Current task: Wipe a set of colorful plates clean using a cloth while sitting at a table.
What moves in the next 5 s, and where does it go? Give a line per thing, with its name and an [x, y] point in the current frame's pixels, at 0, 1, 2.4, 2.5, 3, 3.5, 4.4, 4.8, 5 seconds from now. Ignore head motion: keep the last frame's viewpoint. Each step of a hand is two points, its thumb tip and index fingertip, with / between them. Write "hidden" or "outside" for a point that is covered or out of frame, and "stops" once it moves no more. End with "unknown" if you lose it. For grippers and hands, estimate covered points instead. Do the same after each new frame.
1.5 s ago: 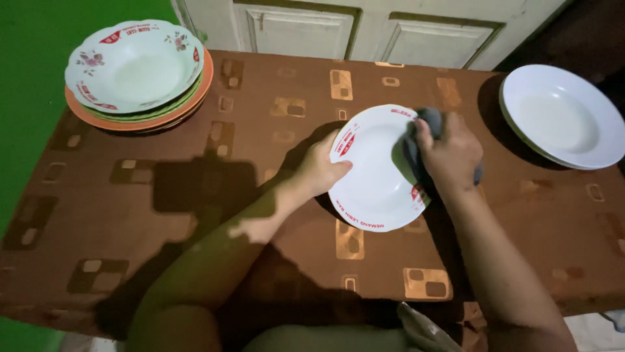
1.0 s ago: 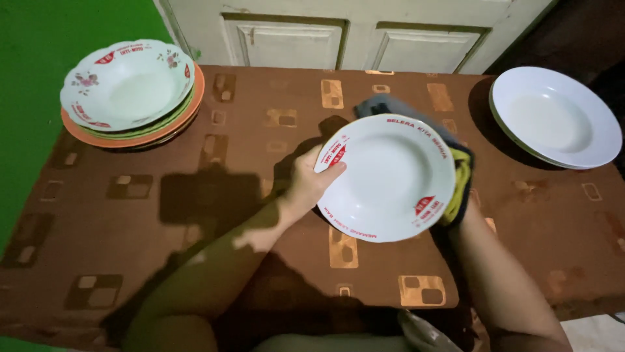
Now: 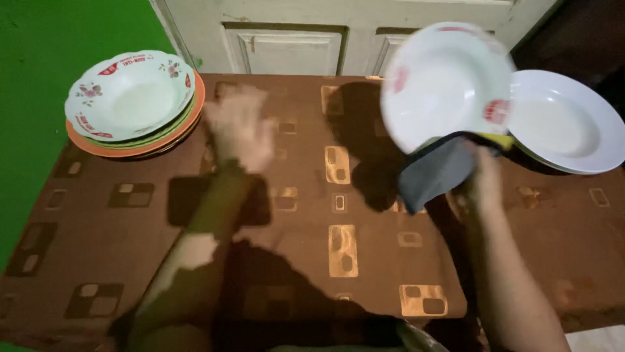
white bowl with red lettering: [447, 90] [567, 118] [553, 111] stops
white scalloped floral bowl: [131, 96] [188, 61] [365, 165] [365, 165] [361, 168] [366, 168] [368, 171] [363, 174] [363, 174]
yellow and gray cloth: [441, 168] [531, 142] [350, 166] [348, 165] [372, 121] [416, 186] [351, 173] [391, 167] [378, 153]
left hand: [269, 120]/[262, 94] [200, 110]/[212, 107] [324, 166]/[315, 127] [321, 168]/[310, 121] [315, 161]/[315, 120] [316, 161]/[322, 121] [331, 157]/[326, 126] [320, 170]/[324, 132] [319, 169]/[323, 132]
right hand: [467, 142]/[462, 143] [566, 139]/[556, 133] [356, 203]/[345, 168] [349, 202]/[335, 179] [344, 148]/[359, 123] [362, 207]/[369, 197] [332, 202]/[323, 167] [390, 196]/[367, 169] [366, 172]/[356, 134]

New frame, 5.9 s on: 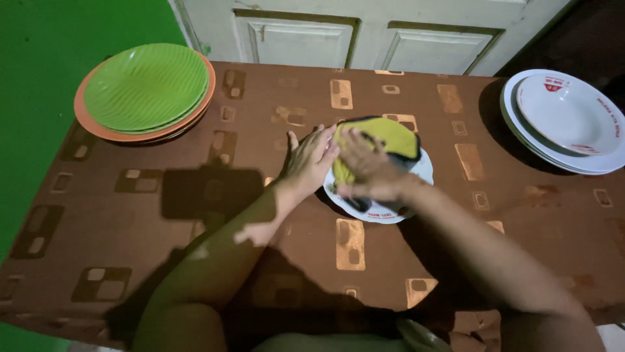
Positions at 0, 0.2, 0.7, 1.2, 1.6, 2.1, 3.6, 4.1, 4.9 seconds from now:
white scalloped floral bowl: [379, 171] [379, 172] [380, 167] [366, 130] [339, 145] [354, 142] [355, 159] stops
yellow and gray cloth: [379, 149] [386, 173] [429, 169] [491, 79] [353, 138] [355, 177] [351, 169] [398, 165] [376, 143]
left hand: [335, 150]/[335, 128] [342, 151]/[339, 131] [352, 167]/[351, 142] [325, 138]/[327, 129] [302, 122]/[304, 125] [308, 124]/[313, 128] [306, 119]/[333, 135] [314, 130]/[314, 133] [319, 132]/[311, 148]
right hand: [335, 195]/[333, 143] [351, 240]/[336, 175] [433, 197]/[415, 164] [465, 85]/[522, 67] [333, 181]/[331, 136] [329, 208]/[325, 167] [320, 212]/[313, 192] [397, 174]/[396, 158] [370, 157]/[375, 151]

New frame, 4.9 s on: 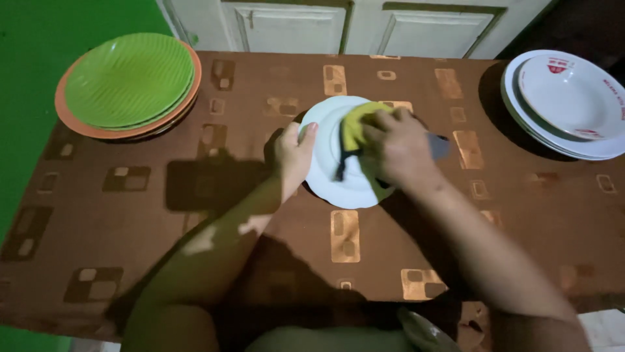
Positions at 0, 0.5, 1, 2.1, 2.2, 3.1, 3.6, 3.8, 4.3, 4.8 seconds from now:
white scalloped floral bowl: [347, 153] [352, 153] [348, 161] [361, 139] [363, 136] [358, 163] [364, 168] [369, 169] [376, 174] [371, 176]
yellow and gray cloth: [371, 132] [389, 147] [343, 117] [430, 138] [421, 158] [364, 151] [376, 159] [359, 125] [367, 180] [346, 140]
left hand: [313, 122]/[304, 139] [316, 124]/[306, 139] [290, 115]/[300, 121] [301, 131]/[304, 126] [291, 120]/[298, 106] [319, 132]/[321, 119] [321, 144]/[323, 135] [322, 144]/[323, 139] [333, 144]/[330, 137] [324, 149]/[318, 149]
right hand: [366, 148]/[371, 141] [400, 146]/[395, 133] [318, 146]/[328, 136] [422, 153]/[427, 135] [419, 167]/[424, 149] [351, 163]/[370, 122] [380, 180]/[380, 150] [353, 147]/[346, 98] [368, 202]/[367, 180] [342, 149]/[348, 132]

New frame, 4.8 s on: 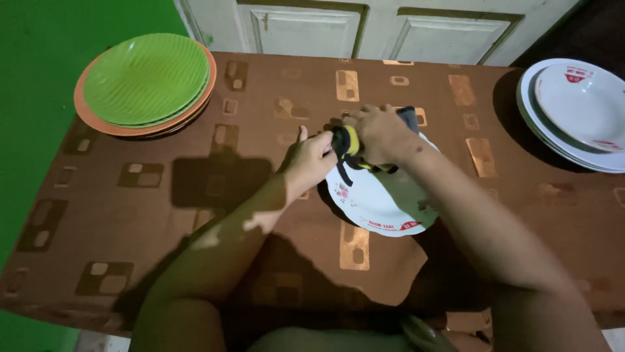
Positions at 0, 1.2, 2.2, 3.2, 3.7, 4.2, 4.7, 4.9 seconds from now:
white scalloped floral bowl: [382, 181] [393, 182] [386, 183] [389, 160] [572, 90] [608, 109] [599, 105] [599, 105]
green leaf-pattern plate: [146, 79] [146, 79] [146, 79] [146, 79] [148, 77] [147, 81] [173, 72] [267, 82]
yellow and gray cloth: [361, 145] [401, 141] [372, 159] [479, 154] stops
left hand: [335, 153]/[330, 152] [350, 164]/[346, 142] [346, 154]/[346, 135] [339, 143]/[340, 121] [206, 93]/[165, 87] [197, 93]/[187, 100] [202, 88]/[207, 91] [276, 116]/[285, 119]
right hand: [353, 153]/[359, 136] [411, 148]/[420, 127] [376, 176]/[376, 138] [432, 153]/[431, 143] [576, 138]/[599, 137] [619, 144]/outside [611, 131]/[610, 144] [503, 136]/[518, 123]

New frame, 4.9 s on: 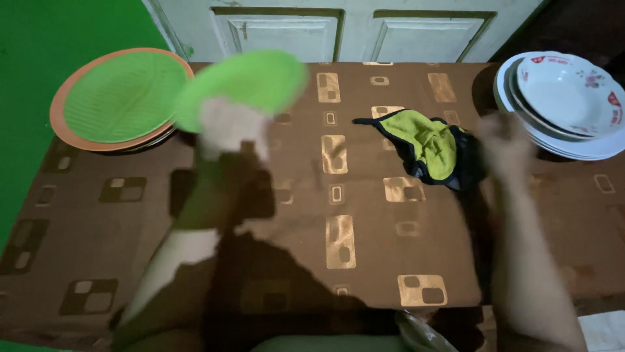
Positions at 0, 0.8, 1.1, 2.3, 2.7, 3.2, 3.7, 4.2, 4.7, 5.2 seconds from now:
green leaf-pattern plate: [240, 90] [352, 167] [352, 168] [365, 169] [374, 201] [371, 180] [364, 167] [362, 163] [358, 157] [360, 152]
yellow and gray cloth: [430, 147] [346, 166] [343, 149] [377, 153] [378, 163] [433, 129] [365, 172] [390, 154] [383, 154] [359, 166]
left hand: [253, 123]/[264, 125] [306, 157]/[299, 150] [307, 156]/[301, 149] [330, 154]/[326, 139] [344, 171]/[343, 154] [332, 159]/[329, 144] [323, 143]/[324, 142] [326, 146]/[319, 140] [320, 144]/[314, 139] [316, 144]/[313, 137]
right hand: [481, 129]/[496, 115] [366, 189]/[360, 160] [355, 178]/[355, 148] [369, 153]/[396, 101] [369, 167]/[380, 124] [445, 126]/[452, 102] [337, 173]/[339, 129] [372, 147]/[380, 107] [360, 153]/[362, 115] [343, 167]/[342, 126]

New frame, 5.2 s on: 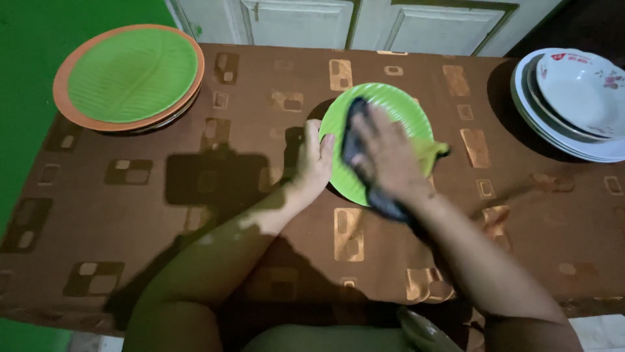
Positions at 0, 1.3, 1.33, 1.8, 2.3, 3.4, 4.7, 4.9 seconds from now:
green leaf-pattern plate: [376, 145] [375, 143] [375, 145] [374, 143] [362, 149] [361, 144] [377, 136] [374, 132]
yellow and gray cloth: [383, 158] [408, 144] [409, 147] [393, 144] [387, 186] [396, 143] [378, 151] [386, 145]
left hand: [329, 135]/[326, 128] [344, 140]/[331, 126] [345, 140]/[333, 127] [343, 142]/[328, 129] [317, 121]/[317, 117] [317, 123]/[316, 124] [334, 129]/[340, 126] [362, 166]/[348, 129]
right hand: [354, 159]/[356, 117] [382, 136]/[396, 96] [384, 140]/[403, 100] [364, 145]/[365, 105] [353, 225]/[334, 171] [351, 161]/[345, 124] [352, 156]/[355, 125] [366, 153]/[361, 122]

